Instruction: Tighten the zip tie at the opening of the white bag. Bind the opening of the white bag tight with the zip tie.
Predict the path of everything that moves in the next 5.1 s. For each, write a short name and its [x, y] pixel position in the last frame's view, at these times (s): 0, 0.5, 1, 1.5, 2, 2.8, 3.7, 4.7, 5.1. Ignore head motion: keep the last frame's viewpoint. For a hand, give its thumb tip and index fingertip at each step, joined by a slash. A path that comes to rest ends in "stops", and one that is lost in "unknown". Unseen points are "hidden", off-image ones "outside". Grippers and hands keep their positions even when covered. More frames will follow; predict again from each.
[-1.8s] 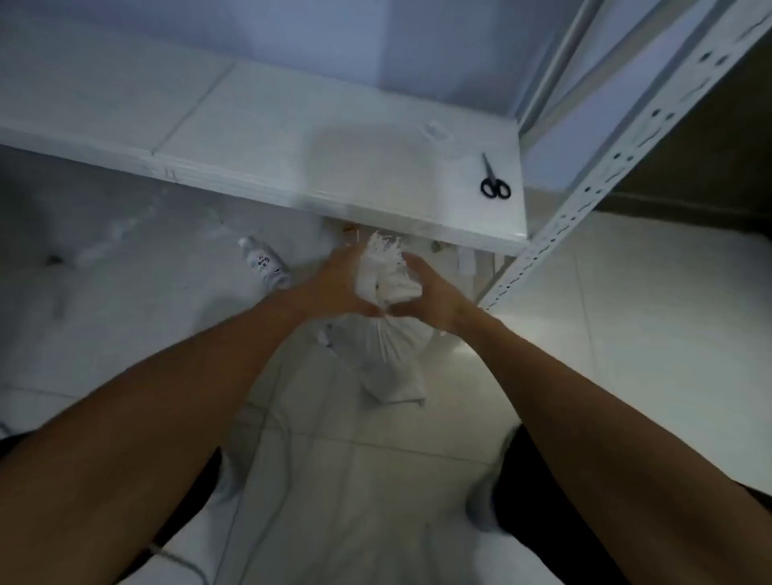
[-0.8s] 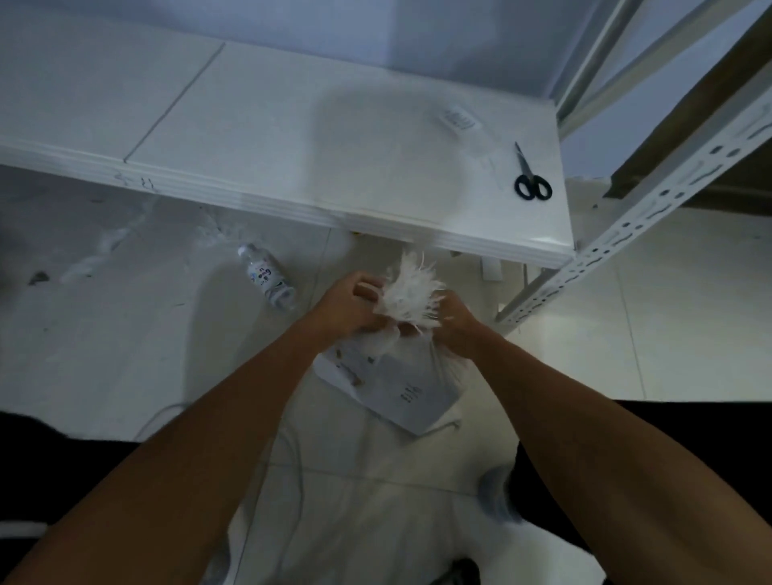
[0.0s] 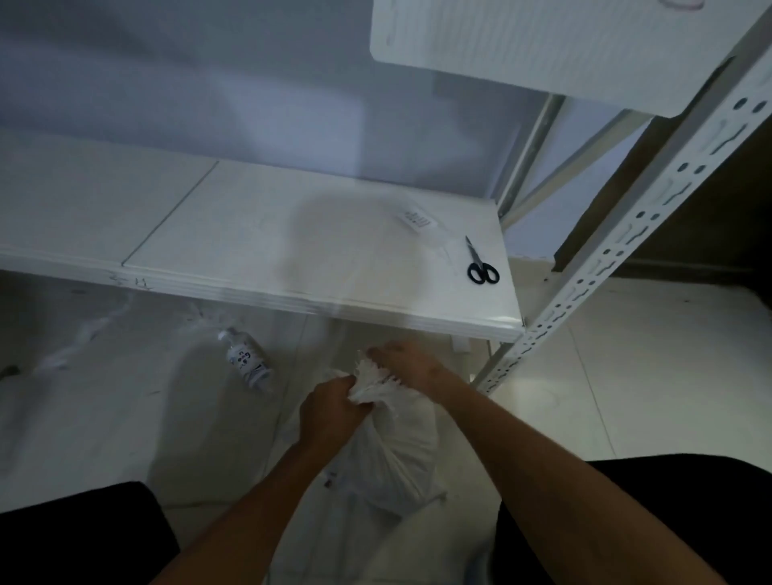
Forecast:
white woven bag: [386, 444] [387, 420] [385, 429] [382, 443] [375, 439] [382, 439] [379, 435] [372, 443] [378, 449]
white zip tie: hidden hidden hidden hidden [382, 337] [424, 354] hidden hidden hidden
left hand: [377, 399]/[365, 401] [391, 376]/[379, 368] [393, 386]/[378, 372] [391, 396]/[365, 351] [364, 345]/[363, 321] [360, 403]/[350, 371] [385, 395]/[374, 396] [364, 404]/[361, 397] [369, 407]/[365, 398]
right hand: [370, 352]/[371, 367] [454, 270]/[459, 272] [475, 281]/[476, 280] [442, 335]/[444, 341] [412, 337]/[416, 339] [452, 375]/[444, 372] [388, 392]/[390, 389] [376, 400]/[376, 401] [390, 399]/[378, 409]

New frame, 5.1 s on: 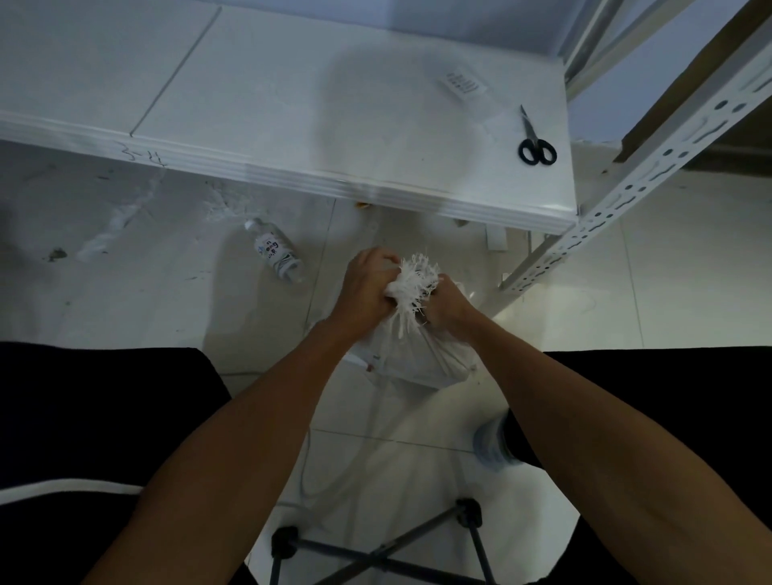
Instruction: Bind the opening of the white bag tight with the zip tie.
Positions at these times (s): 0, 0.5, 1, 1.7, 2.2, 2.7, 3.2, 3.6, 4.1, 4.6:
white woven bag: [408, 334] [409, 331] [399, 316] [391, 325] [390, 325] [397, 326] [404, 322] stops
white zip tie: hidden hidden [398, 299] [375, 307] [375, 302] [389, 302] [395, 296] stops
left hand: [400, 296]/[395, 287] [400, 291]/[386, 286] [403, 294]/[383, 285] [366, 306]/[381, 296] [370, 306]/[368, 295] [384, 319]/[381, 307] [392, 293]/[394, 292] stops
right hand: [421, 289]/[408, 298] [414, 293]/[410, 297] [401, 313]/[398, 318] [373, 314]/[382, 322] [380, 301]/[385, 312] [394, 294]/[396, 306] [399, 304]/[396, 299] stops

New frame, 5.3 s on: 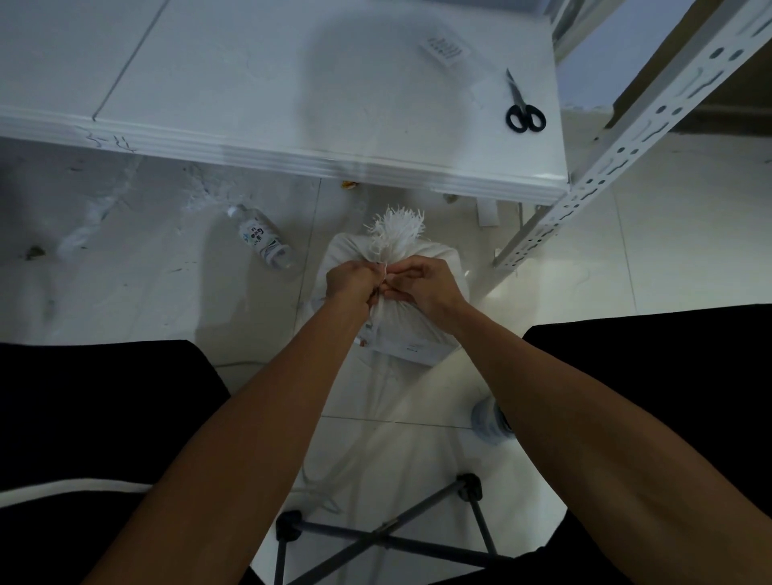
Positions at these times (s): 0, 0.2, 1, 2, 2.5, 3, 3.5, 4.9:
right hand: [389, 281]/[388, 276] [391, 282]/[387, 276] [390, 283]/[387, 277] [396, 278]/[387, 273] [397, 270]/[397, 264] [405, 277]/[409, 271] [410, 276]/[415, 271] [401, 284]/[397, 294]

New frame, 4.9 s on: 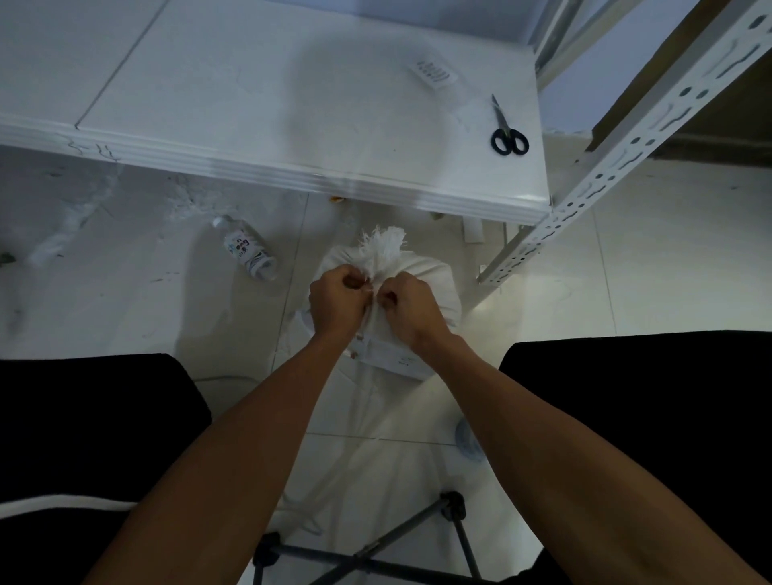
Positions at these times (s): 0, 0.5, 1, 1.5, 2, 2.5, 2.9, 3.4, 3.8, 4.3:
white woven bag: [378, 312] [385, 311] [385, 315] [386, 314] [388, 317] [388, 317] [387, 317] [389, 316] [386, 315] [391, 320]
white zip tie: [373, 287] [387, 284] [389, 287] [398, 284] [400, 286] [402, 288] [403, 290] hidden hidden hidden
left hand: [368, 287]/[368, 288] [386, 282]/[375, 265] [392, 293]/[374, 242] [391, 299]/[380, 279] [381, 291]/[371, 293] [376, 290]/[371, 289] [384, 291]/[375, 285] [385, 292]/[366, 290] [380, 289]/[365, 288] [387, 299]/[377, 279]
right hand: [387, 300]/[383, 310] [406, 291]/[394, 295] [402, 289]/[392, 291] [399, 289]/[391, 295] [414, 297]/[410, 306] [425, 294]/[424, 306] [391, 289]/[390, 297] [411, 288]/[408, 293] [411, 291]/[409, 298] [393, 291]/[398, 287]

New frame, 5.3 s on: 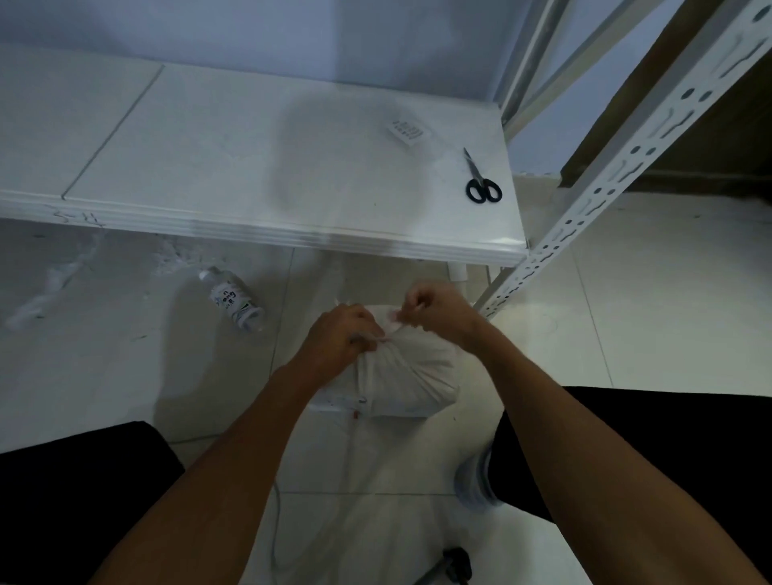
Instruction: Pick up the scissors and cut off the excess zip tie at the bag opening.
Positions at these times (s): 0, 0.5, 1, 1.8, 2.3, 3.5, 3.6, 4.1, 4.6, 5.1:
white woven bag: [388, 364] [381, 358] [404, 338] [409, 338] [371, 361] [358, 355] stops
black-handled scissors: [480, 181] [478, 176] [482, 185] [465, 215] [398, 346] [388, 355] [386, 356] [380, 363] [379, 365] [367, 375]
white zip tie: [391, 333] [384, 324] [408, 294] [401, 292] [351, 314] [349, 303] [350, 304] [339, 301] [348, 304] [336, 302]
left hand: [379, 349]/[381, 342] [382, 334]/[375, 328] [398, 305]/[396, 300] [396, 310]/[394, 305] [350, 317]/[344, 322] [347, 313]/[348, 312] [348, 313]/[348, 312] [340, 311]/[340, 319] [351, 308]/[346, 310] [338, 301]/[336, 311]
right hand: [396, 318]/[413, 315] [472, 182]/[488, 190] [478, 187]/[496, 192] [457, 218]/[471, 242] [401, 361]/[408, 361] [386, 366]/[404, 361] [382, 368]/[405, 365] [376, 375]/[405, 378] [375, 377]/[404, 387] [355, 387]/[385, 399]

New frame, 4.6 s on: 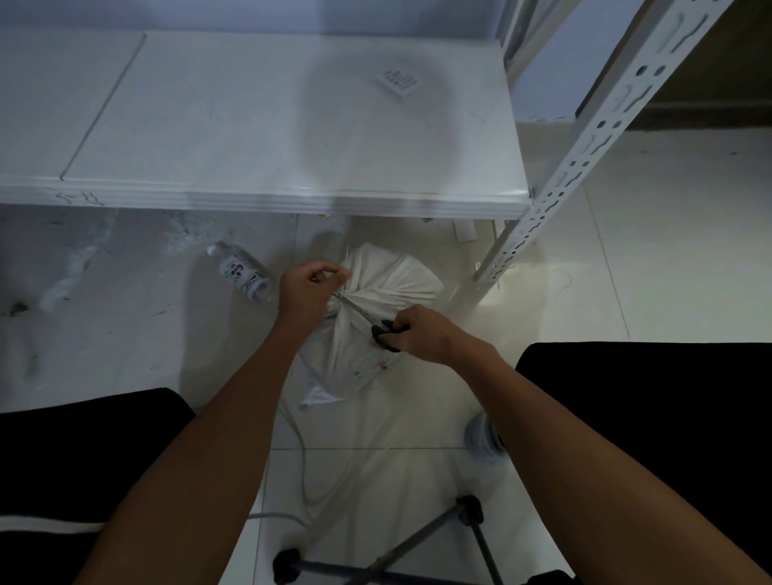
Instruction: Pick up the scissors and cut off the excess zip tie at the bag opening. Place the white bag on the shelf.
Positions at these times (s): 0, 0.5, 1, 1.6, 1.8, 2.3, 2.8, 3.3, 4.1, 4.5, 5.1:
black-handled scissors: [378, 326] [366, 336] [366, 337] [366, 329] [366, 320] [361, 321] [357, 322] [363, 321] [398, 282] [413, 210] [468, 159]
white zip tie: [345, 268] [333, 266] [330, 265] [335, 264] hidden hidden hidden [325, 242] hidden hidden hidden
left hand: [348, 272]/[344, 273] [335, 266]/[333, 275] [330, 273]/[334, 274] [335, 267]/[337, 273] [343, 266]/[344, 270] [346, 269]/[352, 272] [347, 272]/[349, 274] [327, 247]/[328, 258] [270, 272]/[268, 263] [295, 250]/[292, 261] [346, 317]/[323, 290]
right hand: [375, 337]/[404, 345] [356, 348]/[386, 358] [357, 346]/[380, 362] [359, 339]/[385, 349] [359, 331]/[385, 341] [353, 331]/[379, 343] [354, 333]/[373, 344] [360, 331]/[381, 345] [404, 303]/[409, 305] [416, 230]/[424, 233] [466, 174]/[486, 169]

